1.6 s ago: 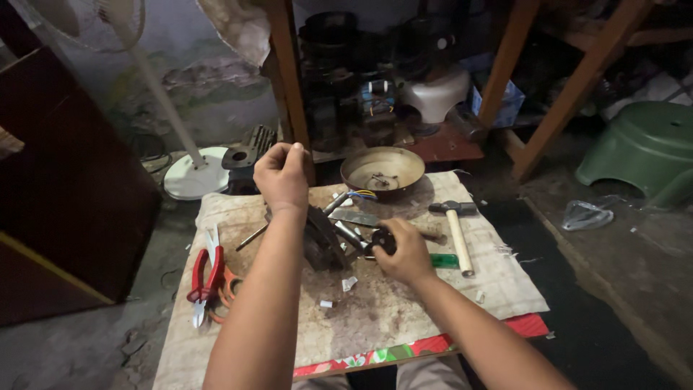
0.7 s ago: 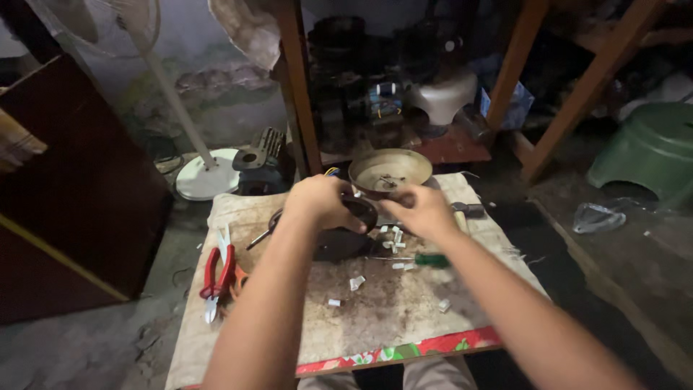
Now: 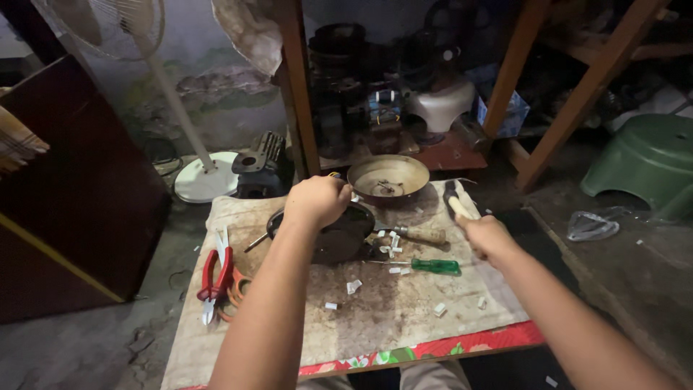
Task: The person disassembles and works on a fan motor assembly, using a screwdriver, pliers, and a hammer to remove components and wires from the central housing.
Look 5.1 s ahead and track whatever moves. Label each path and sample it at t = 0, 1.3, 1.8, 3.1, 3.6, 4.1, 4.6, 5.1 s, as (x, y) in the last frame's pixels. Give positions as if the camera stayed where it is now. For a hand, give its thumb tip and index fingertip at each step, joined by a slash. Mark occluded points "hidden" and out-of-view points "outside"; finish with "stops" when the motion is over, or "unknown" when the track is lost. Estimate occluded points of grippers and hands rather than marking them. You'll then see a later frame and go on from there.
wooden-handled hammer: (461, 211) (430, 181) (381, 225) (427, 198) (412, 199) (406, 212) (441, 230) (428, 232)
left hand: (349, 189)/(342, 195) (344, 183)/(340, 191) (349, 181)/(338, 187) (349, 179)/(340, 183) (341, 178)/(332, 183) (346, 179)/(338, 184) (337, 178)/(330, 183) (331, 174)/(324, 180)
right hand: (460, 218)/(464, 235) (449, 198)/(423, 220) (400, 241)/(394, 265) (454, 216)/(430, 237) (439, 218)/(424, 239) (429, 232)/(420, 252) (459, 236)/(443, 253) (439, 233)/(428, 250)

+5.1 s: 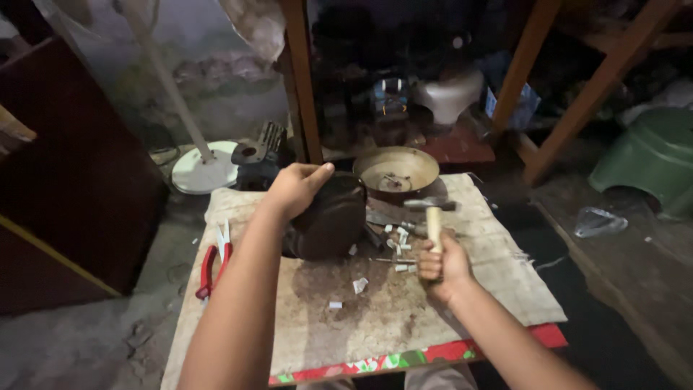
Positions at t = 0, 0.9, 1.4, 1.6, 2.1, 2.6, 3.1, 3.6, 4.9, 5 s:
dark round fan motor housing: (327, 219) (331, 214) (338, 216) (340, 217) (340, 215) (332, 223) (323, 238) (321, 239) (338, 238) (340, 239)
wooden-handled hammer: (433, 224) (381, 272) (335, 314) (357, 312) (338, 316) (472, 221) (472, 235) stops
left hand: (332, 164)/(324, 170) (332, 157)/(324, 161) (344, 159)/(337, 166) (347, 160)/(339, 167) (348, 159)/(340, 165) (344, 181)/(335, 193) (341, 176)/(315, 200) (347, 178)/(328, 192) (382, 195)/(363, 192) (382, 193)/(369, 190)
right hand: (442, 224)/(432, 242) (343, 310)/(342, 305) (364, 327)/(347, 310) (363, 322)/(350, 313) (375, 321)/(353, 307) (483, 236)/(485, 221) (378, 217)/(355, 192) (356, 208)/(352, 200) (369, 216)/(373, 212) (374, 217)/(373, 217)

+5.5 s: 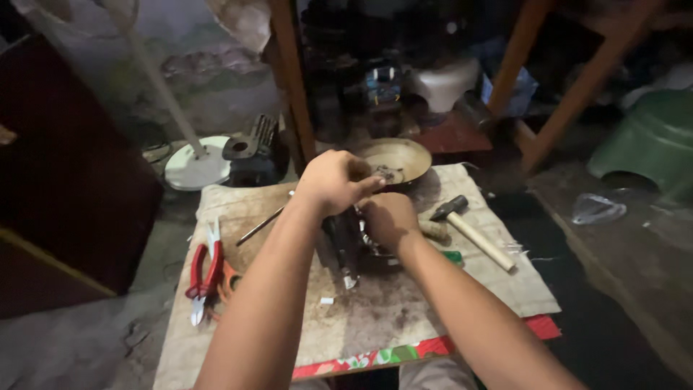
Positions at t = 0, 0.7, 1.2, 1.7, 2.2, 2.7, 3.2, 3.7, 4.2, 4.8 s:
dark round fan motor housing: (339, 238) (325, 244) (310, 249) (314, 240) (312, 241) (312, 242) (306, 232) (328, 224) stops
left hand: (383, 187)/(369, 185) (346, 190)/(331, 192) (307, 186)/(303, 196) (320, 166)/(309, 187) (318, 176)/(296, 195) (301, 171)/(285, 197) (251, 174)/(262, 200) (290, 177)/(287, 193) (280, 172)/(280, 193) (310, 231)/(296, 223)
right hand: (369, 215)/(366, 216) (350, 218)/(343, 207) (326, 212)/(332, 213) (340, 218)/(321, 201) (347, 224)/(340, 213) (339, 237)/(325, 209) (336, 234)/(332, 216) (361, 211)/(370, 200) (362, 228)/(369, 199) (356, 213)/(353, 201)

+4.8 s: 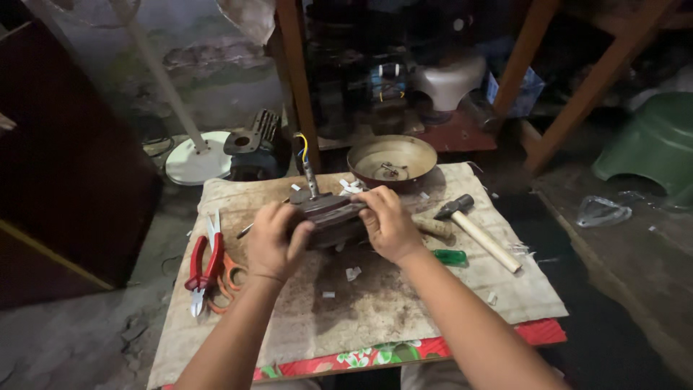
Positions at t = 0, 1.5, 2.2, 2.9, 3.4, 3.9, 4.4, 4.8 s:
green-handled screwdriver: (444, 258) (444, 258) (444, 258) (423, 218) (366, 213) (426, 213) (395, 198) (391, 193)
left hand: (312, 226)/(298, 218) (309, 201)/(294, 200) (309, 181)/(295, 192) (314, 201)/(303, 189) (315, 205)/(304, 197) (318, 206)/(313, 195) (328, 210)/(322, 202) (328, 211)/(322, 201)
right hand: (358, 209)/(356, 197) (347, 221)/(355, 204) (367, 217)/(376, 210) (428, 223)/(426, 203) (355, 253)/(376, 220) (424, 240)/(432, 216) (402, 211)/(399, 195) (400, 204)/(396, 193)

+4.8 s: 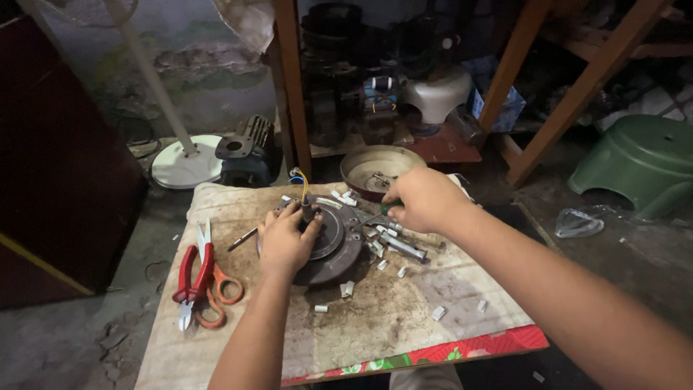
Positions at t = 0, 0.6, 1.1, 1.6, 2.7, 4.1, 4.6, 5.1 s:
green-handled screwdriver: (389, 207) hidden hidden hidden hidden hidden hidden (359, 214)
left hand: (320, 221)/(314, 211) (318, 221)/(312, 212) (319, 220)/(313, 212) (319, 221)/(312, 215) (324, 202)/(313, 213) (329, 206)/(318, 211) (325, 204)/(319, 206) (336, 208)/(312, 204)
right hand: (393, 216)/(389, 205) (378, 135)/(371, 153) (352, 138)/(349, 164) (347, 143)/(358, 170) (363, 142)/(356, 165) (363, 140)/(354, 156) (363, 150)/(367, 173) (353, 148)/(357, 169)

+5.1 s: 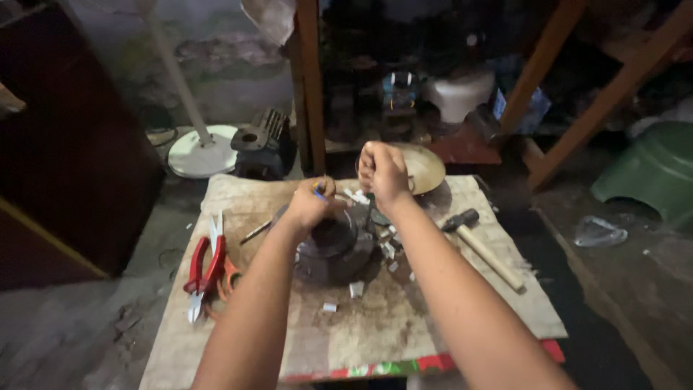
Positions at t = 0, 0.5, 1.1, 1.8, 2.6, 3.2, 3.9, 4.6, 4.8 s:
green-handled screwdriver: (379, 211) (381, 200) (393, 178) (415, 183) (390, 192) hidden hidden hidden hidden
left hand: (351, 203)/(327, 198) (346, 198)/(324, 196) (330, 211)/(312, 192) (350, 216)/(297, 198) (342, 210)/(316, 194) stops
right hand: (372, 143)/(376, 164) (389, 144)/(391, 165) (363, 196)/(376, 194) (403, 186)/(403, 181) (407, 153)/(396, 177) (404, 166)/(390, 183) (393, 166)/(383, 190) (388, 153)/(380, 178) (377, 152)/(380, 180)

